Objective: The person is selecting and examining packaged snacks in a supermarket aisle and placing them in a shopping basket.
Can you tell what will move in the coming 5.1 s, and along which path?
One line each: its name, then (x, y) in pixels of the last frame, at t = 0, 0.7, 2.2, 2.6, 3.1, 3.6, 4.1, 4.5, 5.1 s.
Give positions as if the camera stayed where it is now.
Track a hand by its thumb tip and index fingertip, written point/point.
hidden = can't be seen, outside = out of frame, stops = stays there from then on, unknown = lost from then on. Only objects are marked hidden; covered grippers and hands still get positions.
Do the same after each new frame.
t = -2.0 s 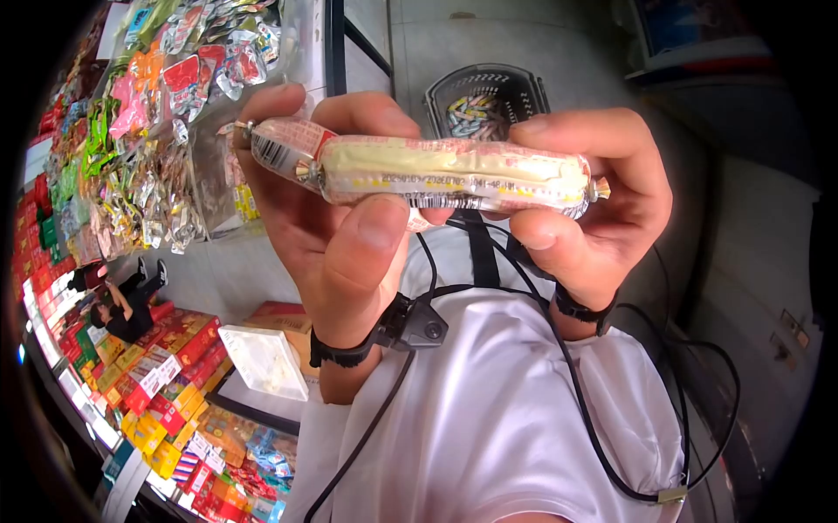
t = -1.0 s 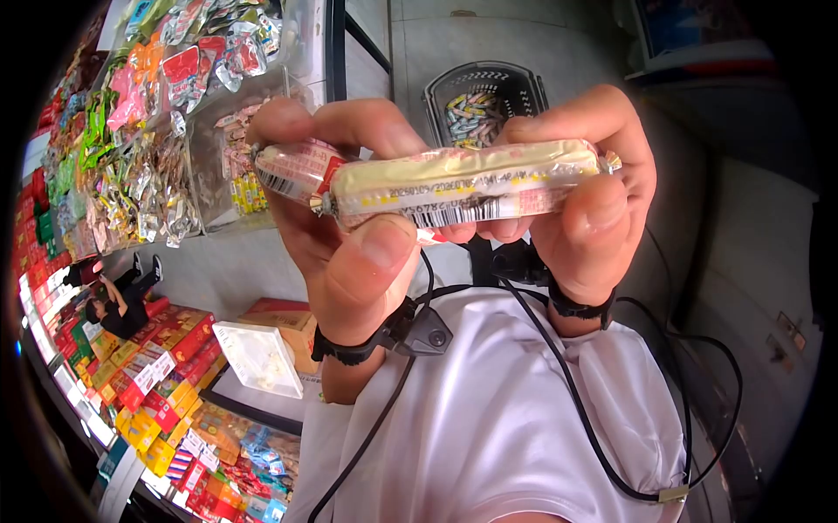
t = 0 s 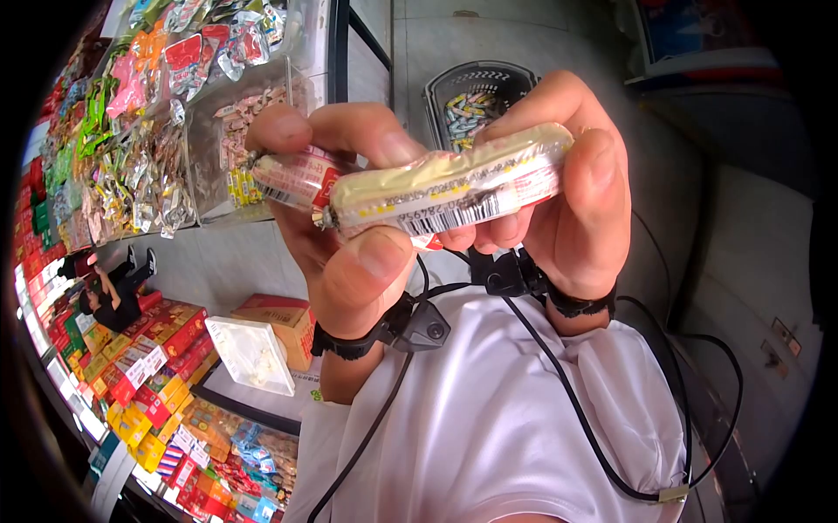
cream sausage in clear wrapper: (452, 188) (473, 198) hidden hidden hidden hidden hidden hidden hidden
pink sausage with red label: (301, 180) (339, 185) (446, 149) (453, 151) (447, 94) hidden hidden hidden hidden
yellow wrapped sausage: hidden hidden hidden hidden hidden hidden (294, 172) (191, 173) (178, 204)
yellow wrapped sausage: hidden hidden hidden hidden hidden hidden (275, 183) (178, 203) (172, 235)
left hand: (374, 254)/(302, 91) (414, 264)/(348, 104) (386, 163)/(369, 101) (399, 180)/(373, 118) (282, 169)/(312, 173) (288, 155)/(287, 134) (278, 168)/(276, 155) (161, 194)/(156, 174) (146, 232)/(137, 199)
right hand: (616, 116)/(477, 126) (622, 119)/(495, 150) (481, 183)/(479, 128) (496, 175)/(498, 110) (586, 64)/(572, 72) (325, 42)/(294, 41) (260, 91)/(254, 86) (169, 185)/(173, 166) (154, 216)/(157, 193)

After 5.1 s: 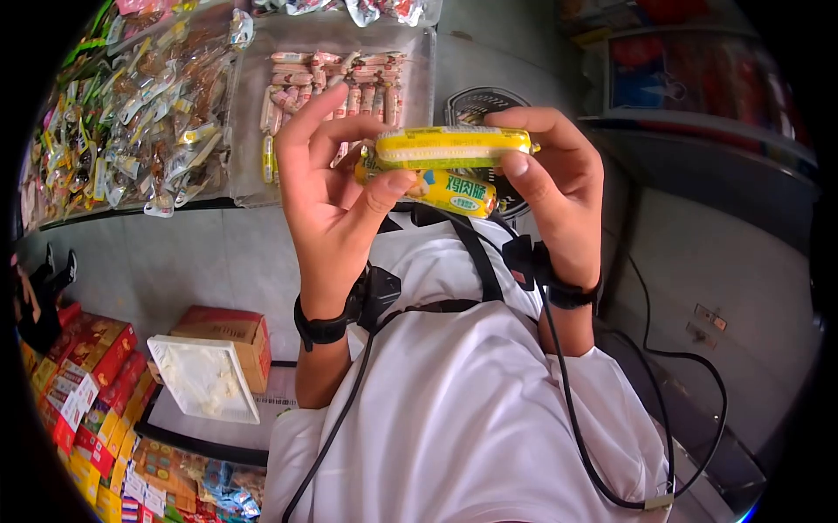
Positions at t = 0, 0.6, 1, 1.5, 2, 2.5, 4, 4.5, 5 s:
yellow wrapped sausage: (453, 146) (629, 163) (624, 157) hidden hidden hidden hidden hidden hidden
yellow wrapped sausage: (439, 188) (561, 197) (620, 167) hidden hidden hidden hidden hidden hidden
left hand: (407, 163)/(351, 92) (556, 135)/(550, 136) (587, 147)/(569, 121) (398, 174)/(387, 156) (350, 156)/(357, 136) (339, 145)/(343, 140) (354, 177)/(344, 151) (341, 168)/(333, 155) (374, 142)/(374, 93)
right hand: (502, 151)/(494, 118) (666, 174)/(654, 164) (660, 180)/(656, 170) (645, 144)/(633, 136) (607, 102)/(591, 94) (605, 139)/(588, 132) (636, 154)/(620, 148) (629, 164)/(612, 159) (531, 177)/(511, 152)

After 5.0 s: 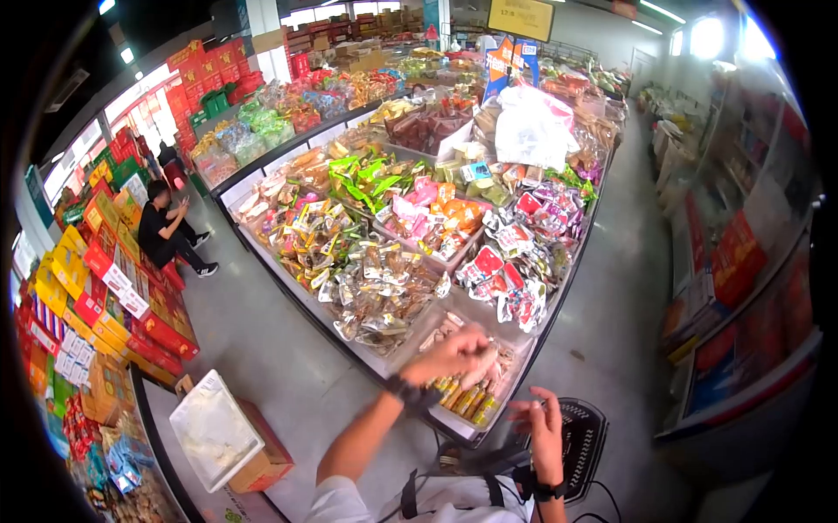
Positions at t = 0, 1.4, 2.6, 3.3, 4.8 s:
pink patterned sausage: (479, 365) (542, 398) hidden hidden hidden
pink patterned sausage: hidden (485, 424) (575, 415) hidden hidden
pink patterned sausage: hidden (464, 417) (524, 416) (538, 420) hidden
left hand: (476, 361)/(486, 347) (459, 400)/(477, 401) (514, 405)/(533, 395) (526, 422)/(533, 396) (529, 385)/(556, 364)
right hand: (535, 399)/(531, 388) (557, 408)/(565, 389) (591, 415)/(591, 407) (569, 430)/(558, 432) (602, 387)/(585, 373)

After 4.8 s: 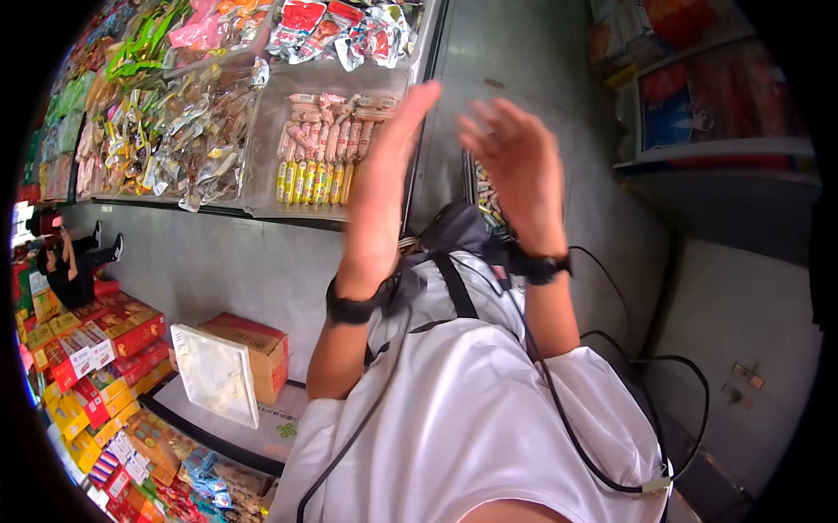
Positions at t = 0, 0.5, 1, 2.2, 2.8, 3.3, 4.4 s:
left hand: (372, 151)/(420, 93) (285, 134)/(293, 99) (252, 139)/(289, 108) (386, 349)/(390, 343) (344, 346)/(349, 338) (363, 360)/(370, 354) (299, 358)/(302, 345)
right hand: (534, 115)/(494, 96) (303, 148)/(294, 114) (272, 192)/(235, 124) (323, 150)/(307, 130) (317, 134)/(302, 124) (331, 150)/(296, 147) (326, 152)/(300, 146)

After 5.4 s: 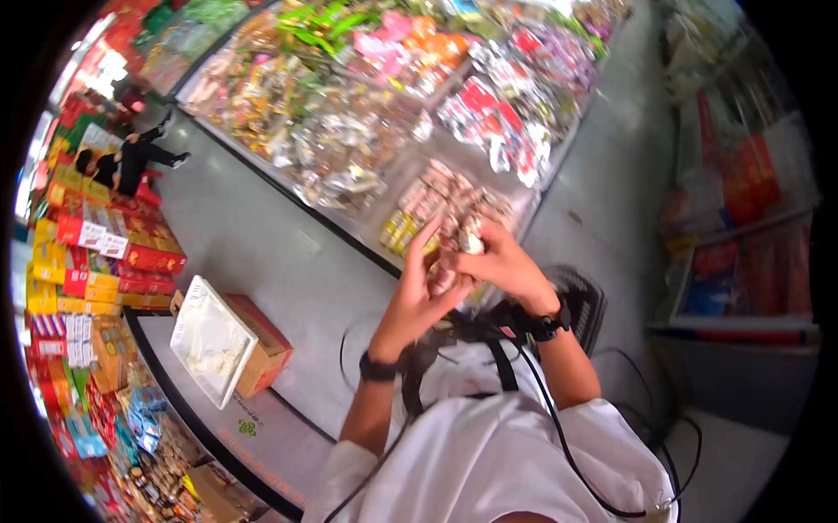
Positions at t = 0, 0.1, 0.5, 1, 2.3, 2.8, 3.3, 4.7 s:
pale pink wrapped sausage: hidden hidden (517, 258) (483, 270) (631, 289) hidden hidden hidden
pale pink wrapped sausage: (471, 237) (498, 240) (544, 262) (537, 264) (667, 303) (587, 282) (562, 282) hidden
pale pink wrapped sausage: hidden hidden (486, 249) (445, 250) (478, 276) (496, 281) (494, 269) (555, 280)
pale pink wrapped sausage: hidden hidden (472, 268) (430, 279) (460, 298) (476, 300) (476, 289) (507, 275)
left hand: (459, 285)/(428, 221) (500, 276)/(479, 205) (496, 272)/(478, 217) (459, 276)/(431, 220) (484, 285)/(462, 225) (500, 286)/(501, 246) (497, 271)/(498, 231) (531, 268)/(528, 245)
right hand: (454, 249)/(451, 234) (476, 246)/(472, 238) (528, 254)/(518, 238) (518, 257)/(512, 252) (662, 284)/(656, 275) (604, 281)/(585, 262) (579, 292)/(575, 271) (573, 301)/(579, 286)

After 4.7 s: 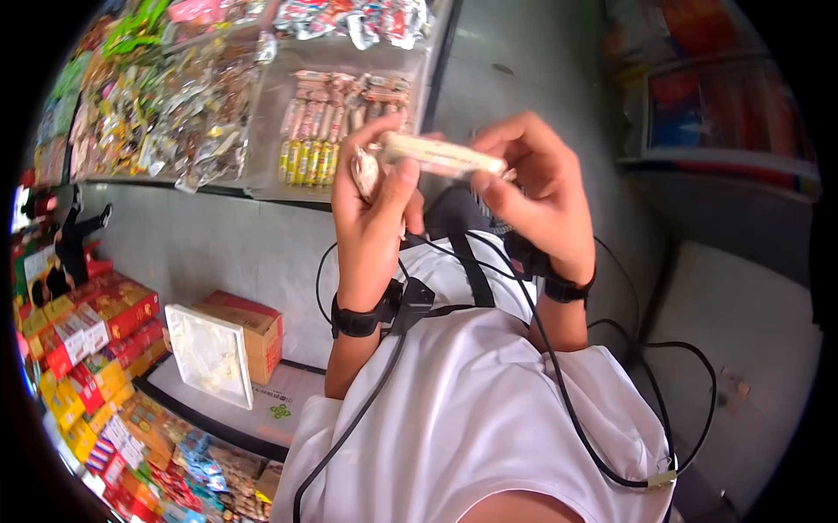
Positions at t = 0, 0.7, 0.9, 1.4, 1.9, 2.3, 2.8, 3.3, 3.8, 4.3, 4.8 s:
pale pink wrapped sausage: (368, 177) (564, 149) (602, 150) (573, 135) (556, 142) hidden hidden hidden hidden hidden hidden
bunch of pink sausages: hidden hidden hidden hidden hidden hidden hidden hidden (329, 105) (365, 173) (469, 191)
left hand: (395, 153)/(388, 122) (524, 121)/(539, 113) (570, 128)/(575, 107) (534, 151)/(529, 133) (364, 162)/(366, 154) (397, 122)/(367, 100) (386, 125)/(374, 99) (373, 121)/(364, 103) (350, 117)/(296, 103) (379, 176)/(345, 149) (457, 188)/(478, 134)
right hand: (483, 177)/(485, 151) (584, 188)/(586, 161) (614, 175)/(619, 149) (591, 136)/(587, 118) (570, 132)/(560, 131) (548, 100)/(537, 96) (537, 141)/(524, 137) (478, 91)/(466, 88) (364, 90)/(351, 87) (421, 105)/(392, 108) (544, 172)/(541, 146)

